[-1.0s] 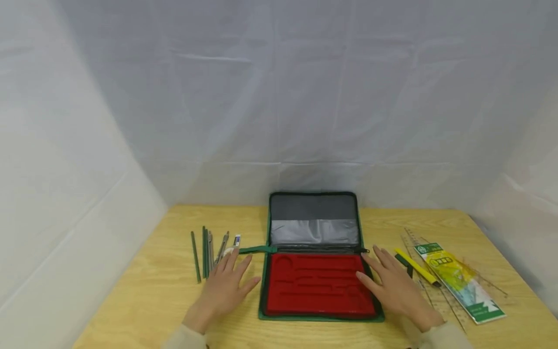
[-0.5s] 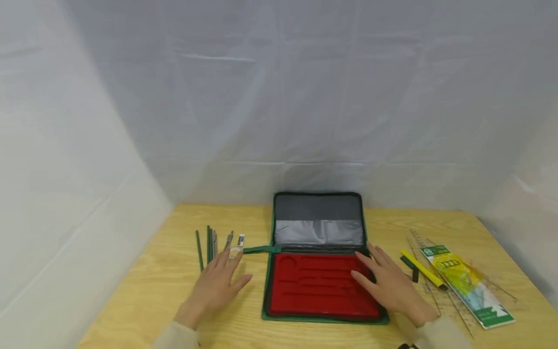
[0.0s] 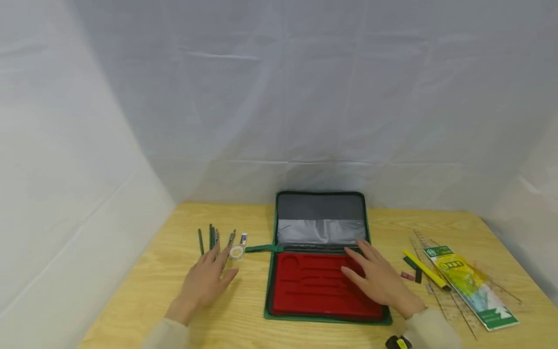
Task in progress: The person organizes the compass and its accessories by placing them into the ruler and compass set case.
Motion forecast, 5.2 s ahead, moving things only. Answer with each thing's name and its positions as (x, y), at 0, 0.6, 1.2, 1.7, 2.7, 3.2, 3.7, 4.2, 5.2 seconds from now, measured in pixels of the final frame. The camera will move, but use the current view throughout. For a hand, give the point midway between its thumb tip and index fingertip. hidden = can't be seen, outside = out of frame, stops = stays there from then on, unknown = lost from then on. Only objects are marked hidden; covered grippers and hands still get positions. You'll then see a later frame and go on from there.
small roll of clear tape: (236, 252) (236, 252) (236, 252) (236, 252) (236, 252) (242, 249) (276, 251) (291, 259) (291, 265)
left hand: (228, 255) (213, 258) (215, 258) (229, 252) (237, 251) (243, 247) (275, 249) (289, 258) (278, 260)
right hand: (335, 255) (315, 253) unknown

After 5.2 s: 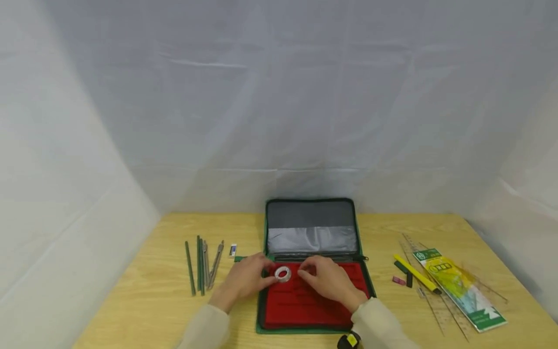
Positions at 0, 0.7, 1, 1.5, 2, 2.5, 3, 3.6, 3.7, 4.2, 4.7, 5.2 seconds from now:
white eraser with blue sleeve: (233, 250) (233, 250) (233, 250) (233, 250) (233, 249) (233, 248) (234, 247) (239, 241) (245, 242) (276, 274) (283, 293) (285, 296)
left hand: (270, 270) (270, 269) (269, 270) (262, 254) (240, 245) (228, 246) (228, 251) (233, 247) (239, 246) (268, 274) (274, 291) (273, 291)
right hand: (291, 268) (281, 272) (281, 271) (284, 261) (279, 257) (269, 259) (269, 259) (276, 259) (278, 259) (287, 258) (292, 260) (289, 273)

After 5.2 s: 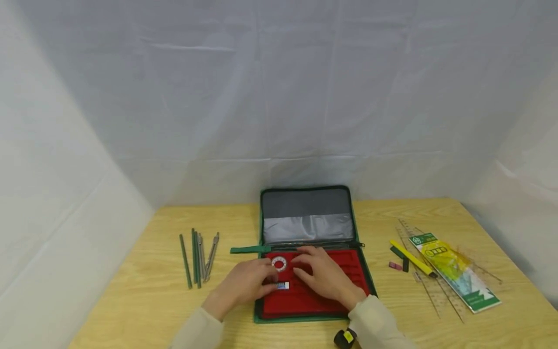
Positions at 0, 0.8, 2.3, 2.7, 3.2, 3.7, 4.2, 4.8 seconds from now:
silver metal compass: (212, 255) (212, 255) (212, 255) (212, 251) (213, 254) (216, 254) (232, 244) (288, 252)
left hand: (270, 282) (268, 282) (209, 255) (208, 256) (208, 253) (210, 252) (228, 246) (272, 254)
right hand: (285, 263) (278, 285) unknown

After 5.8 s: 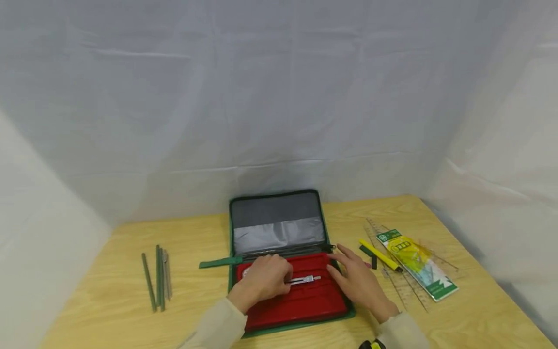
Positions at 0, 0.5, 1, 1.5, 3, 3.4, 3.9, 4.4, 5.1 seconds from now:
silver metal compass: (295, 281) (301, 281) (303, 281) (298, 282) (291, 282) (289, 285) (289, 286) (280, 296) (280, 296)
left hand: (280, 281) (286, 279) (290, 279) (276, 277) (273, 302) (273, 302) (272, 300) (259, 282) (191, 274)
right hand: (319, 258) (321, 260) (321, 262) (312, 273) (300, 292) (300, 292) (301, 292) (302, 281) (288, 270)

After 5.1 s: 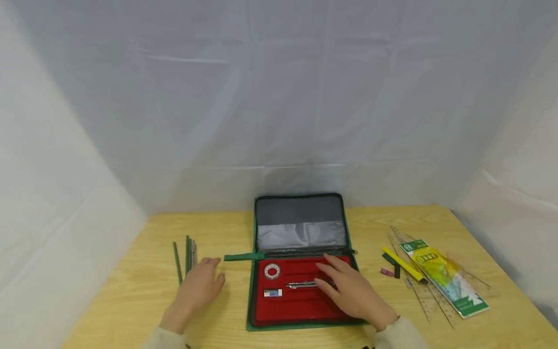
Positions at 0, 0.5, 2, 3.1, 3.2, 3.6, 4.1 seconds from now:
silver metal compass: (194, 256) (194, 256) (205, 260) (272, 240) (277, 243) (307, 256) (316, 270)
left hand: (216, 265) (198, 269) (200, 267) (253, 251) (260, 252) (283, 263) (292, 268)
right hand: (307, 270) (289, 266) (288, 273) (309, 254) (313, 251) (332, 246) (339, 249)

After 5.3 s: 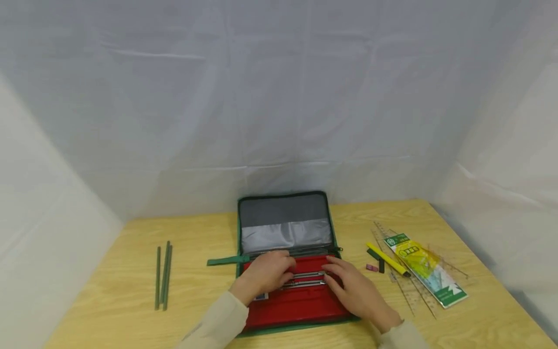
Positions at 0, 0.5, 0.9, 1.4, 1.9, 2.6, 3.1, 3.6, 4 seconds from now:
silver metal compass: (303, 275) (298, 274) (299, 274) (297, 271) (285, 272) stops
left hand: (285, 272) (275, 290) (279, 285) (278, 286) (271, 273) (216, 261) (180, 264) (148, 278) (150, 283)
right hand: (314, 269) (303, 283) (301, 285) (299, 282) (300, 274) (285, 266) (267, 266) (253, 270) (247, 273)

